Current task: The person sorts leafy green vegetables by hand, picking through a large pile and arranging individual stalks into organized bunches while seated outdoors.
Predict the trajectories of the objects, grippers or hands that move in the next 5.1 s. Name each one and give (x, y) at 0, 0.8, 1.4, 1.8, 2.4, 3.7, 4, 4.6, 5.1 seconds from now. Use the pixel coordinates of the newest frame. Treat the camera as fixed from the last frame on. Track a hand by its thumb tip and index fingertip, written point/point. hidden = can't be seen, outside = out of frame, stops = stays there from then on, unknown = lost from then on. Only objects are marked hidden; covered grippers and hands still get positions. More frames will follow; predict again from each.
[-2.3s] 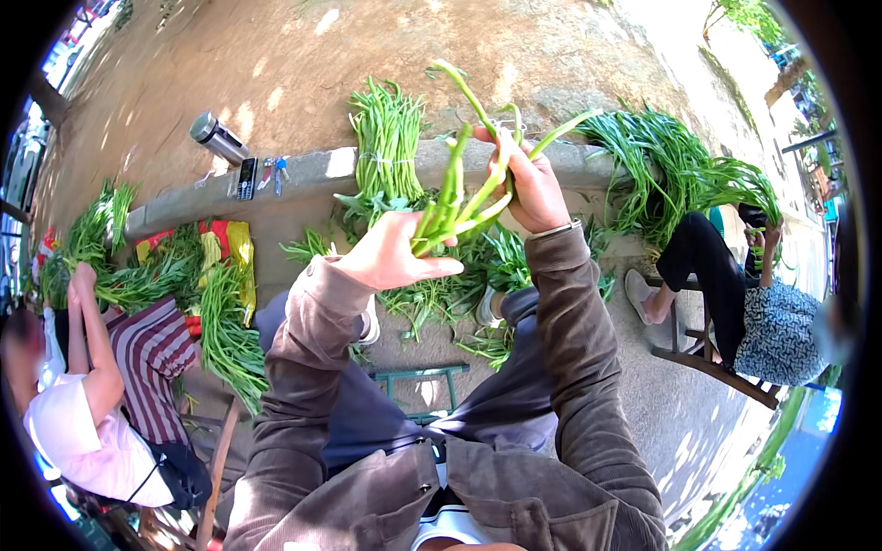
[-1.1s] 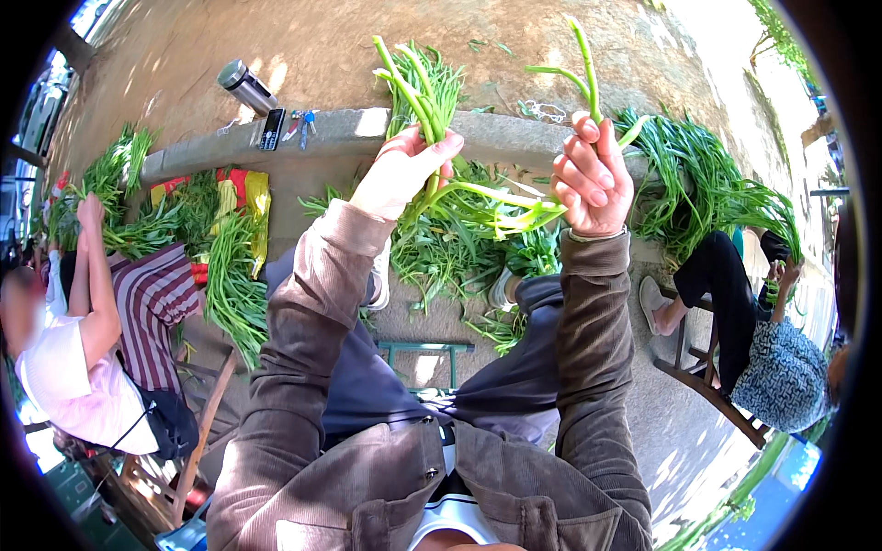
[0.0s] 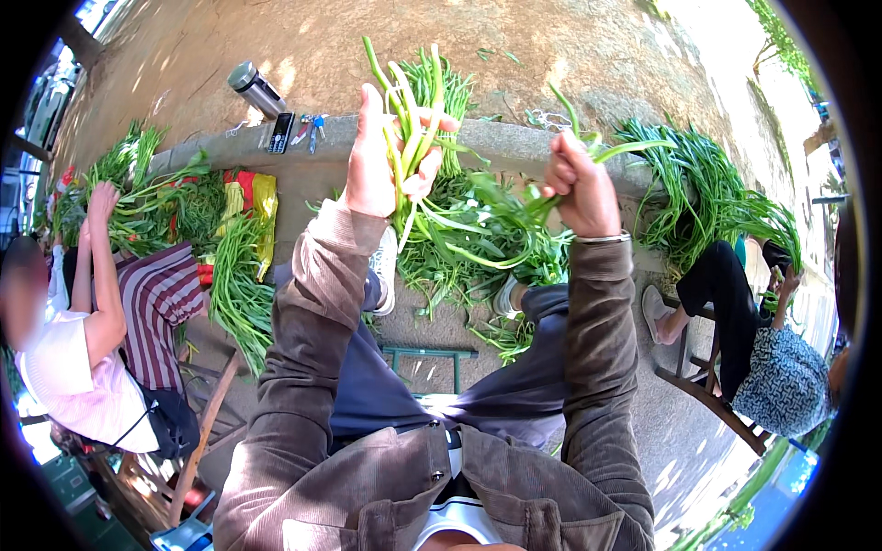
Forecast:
bunch of water spinach: (572, 168) (505, 160) (588, 175) (574, 168) (482, 185) (562, 164) (566, 170) (572, 180) (584, 179)
loose water spinach stalks: (407, 154) (439, 144) (360, 138) (406, 149) (396, 153) (398, 136) (437, 147) (481, 159) (460, 168)
left hand: (359, 90)/(454, 125) (467, 167)/(471, 142) (381, 107)/(396, 104) (363, 93)/(456, 120) (337, 99)/(410, 103) (433, 150)/(428, 149) (473, 174)/(473, 154) (514, 187)/(511, 178) (491, 200)/(487, 206)
right hand: (567, 135)/(554, 148) (483, 143)/(468, 154) (606, 130)/(589, 136) (568, 135)/(567, 154) (432, 212)/(456, 194) (554, 145)/(540, 135) (564, 146)/(543, 140) (575, 149)/(554, 157) (593, 142)/(579, 144)

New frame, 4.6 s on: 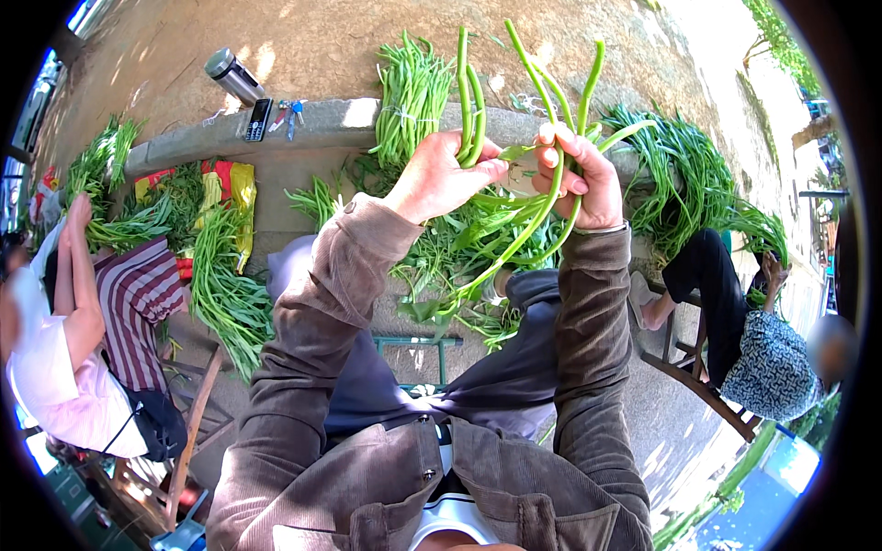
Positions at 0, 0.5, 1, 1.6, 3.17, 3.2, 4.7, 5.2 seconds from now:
bunch of water spinach: (565, 163) (578, 163) (538, 165) (522, 154) (489, 148) (491, 149) (564, 148) (582, 157)
loose water spinach stalks: (469, 141) (447, 149) (448, 152) (445, 143) (432, 127) (432, 128) (371, 119) (321, 140)
left hand: (503, 170)/(499, 161) (480, 183)/(475, 189) (488, 189)/(492, 163) (478, 171)/(479, 170) (437, 114)/(470, 120) (440, 116)/(473, 120) (308, 77)/(343, 77) (261, 82)/(294, 78)
right hand: (569, 131)/(547, 139) (587, 125)/(572, 126) (535, 144)/(506, 147) (516, 142)/(491, 139) (445, 147)/(459, 140) (447, 148)/(461, 140) (565, 121)/(558, 121) (598, 127)/(587, 126)

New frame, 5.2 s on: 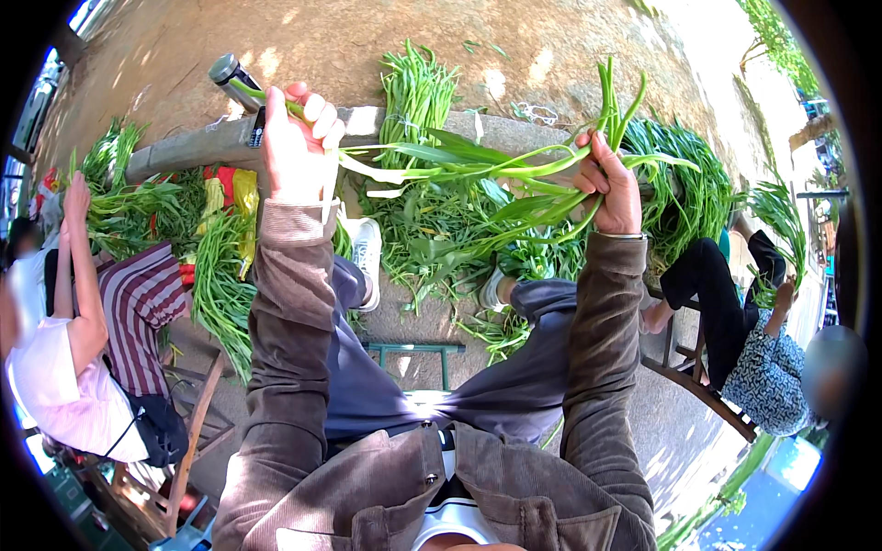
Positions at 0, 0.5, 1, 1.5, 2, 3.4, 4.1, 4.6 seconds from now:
bunch of water spinach: (586, 168) (619, 180) (575, 174) (543, 166) (543, 164) (580, 155) (542, 165) (546, 167)
loose water spinach stalks: (331, 149) (293, 147) (421, 136) (453, 145) (464, 148) (399, 131) (457, 143) (428, 133)
left hand: (272, 89)/(305, 87) (276, 86)/(299, 100) (471, 154)/(462, 129) (493, 176)/(499, 155) (506, 177)/(502, 135) (442, 150)/(451, 139) (493, 156)/(502, 152) (459, 140)/(472, 147)
right hand: (601, 138)/(591, 137) (628, 151)/(623, 148) (585, 144)/(565, 139) (547, 143)/(524, 137) (549, 142)/(524, 134) (598, 127)/(581, 122) (549, 141)/(525, 139) (551, 142)/(534, 139)

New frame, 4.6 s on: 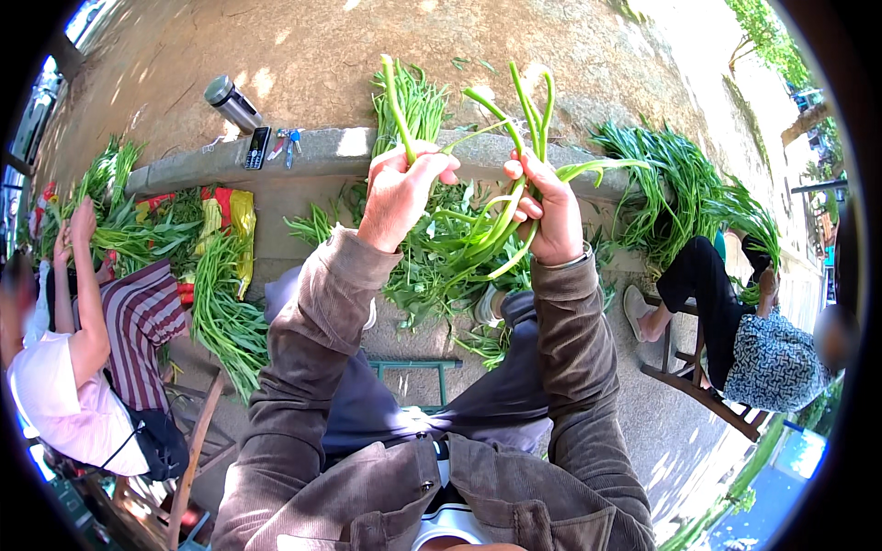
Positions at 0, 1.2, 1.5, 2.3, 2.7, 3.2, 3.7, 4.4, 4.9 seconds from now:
bunch of water spinach: (526, 182) (574, 183) (594, 200) (501, 177) (542, 180) (538, 189) (540, 188) (478, 181) (479, 178)
loose water spinach stalks: (411, 154) (360, 167) (376, 168) (456, 181) (493, 174) (494, 191) (450, 166) (418, 137) (392, 128)
left hand: (441, 160)/(454, 166) (361, 119)/(402, 132) (354, 111)/(412, 133) (442, 163)/(458, 153) (416, 152)/(440, 170) (425, 180)/(417, 167) (448, 182)/(450, 189) (430, 148)/(432, 145) (412, 136)/(411, 137)
right hand: (531, 157)/(515, 155) (583, 152)/(568, 153) (615, 157)/(594, 158) (475, 159)/(483, 159) (527, 136)/(534, 140) (527, 150)/(540, 157) (533, 139)/(526, 146) (444, 180)/(455, 174) (448, 175)/(462, 170)

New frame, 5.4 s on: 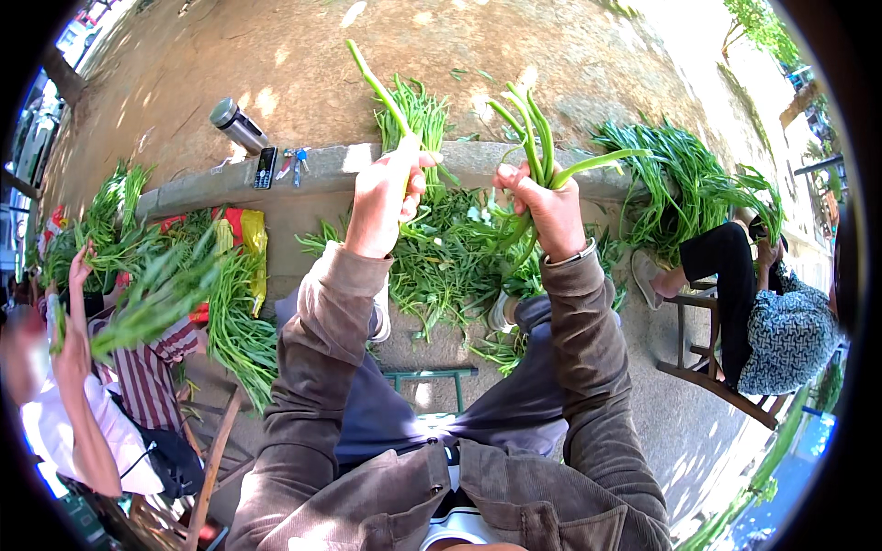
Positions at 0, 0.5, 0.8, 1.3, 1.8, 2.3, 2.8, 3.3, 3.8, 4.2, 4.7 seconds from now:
bunch of water spinach: (537, 182) (503, 187) (511, 184) (532, 181) (523, 185) (501, 187) (540, 186) (495, 198) (465, 215) (431, 177) (399, 195)
loose water spinach stalks: (408, 138) (458, 153) (451, 149) (432, 144) (473, 168) hidden hidden hidden hidden hidden hidden
left hand: (409, 146)/(433, 163) (449, 167)/(464, 172) (445, 163)/(458, 163) (428, 165)/(439, 170) (465, 191)/(466, 198) (471, 201)/(468, 206) (455, 183)/(455, 182) (491, 192)/(503, 212) (497, 230)/(499, 236) (466, 193)/(476, 191) (373, 133)/(383, 143)
right hand: (504, 174)/(517, 178) (472, 183)/(479, 180) (483, 177)/(488, 173) (504, 169)/(506, 172) (508, 159)/(501, 155) (496, 163)/(479, 162) (540, 152)/(523, 161) (495, 161)/(472, 166) (477, 167)/(455, 186) (476, 165)/(462, 172) (422, 261)/(415, 195)

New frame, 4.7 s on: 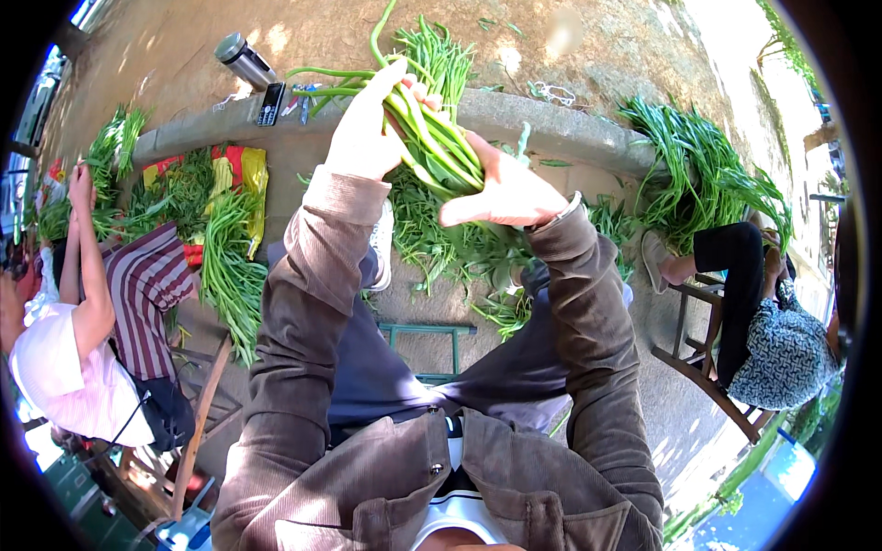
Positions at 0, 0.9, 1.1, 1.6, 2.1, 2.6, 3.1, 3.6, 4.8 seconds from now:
bunch of water spinach: (420, 135) (413, 143) (407, 144) (427, 152) (379, 143) (392, 141) (380, 135) (405, 122) (376, 128)
left hand: (397, 64)/(408, 77) (398, 65)/(411, 73) (380, 62)/(388, 74) (435, 80)/(447, 69) (343, 54)/(350, 66) (359, 56)/(362, 66) (357, 55)/(345, 53) (424, 75)/(400, 52) (401, 88)/(414, 54)
right hand: (443, 210)/(438, 137) (486, 119)/(454, 126) (427, 219)/(423, 152) (428, 202)/(428, 191) (532, 141)/(515, 139) (493, 174)/(493, 171) (507, 174)/(504, 147) (448, 171)/(455, 150) (520, 150)/(525, 140)

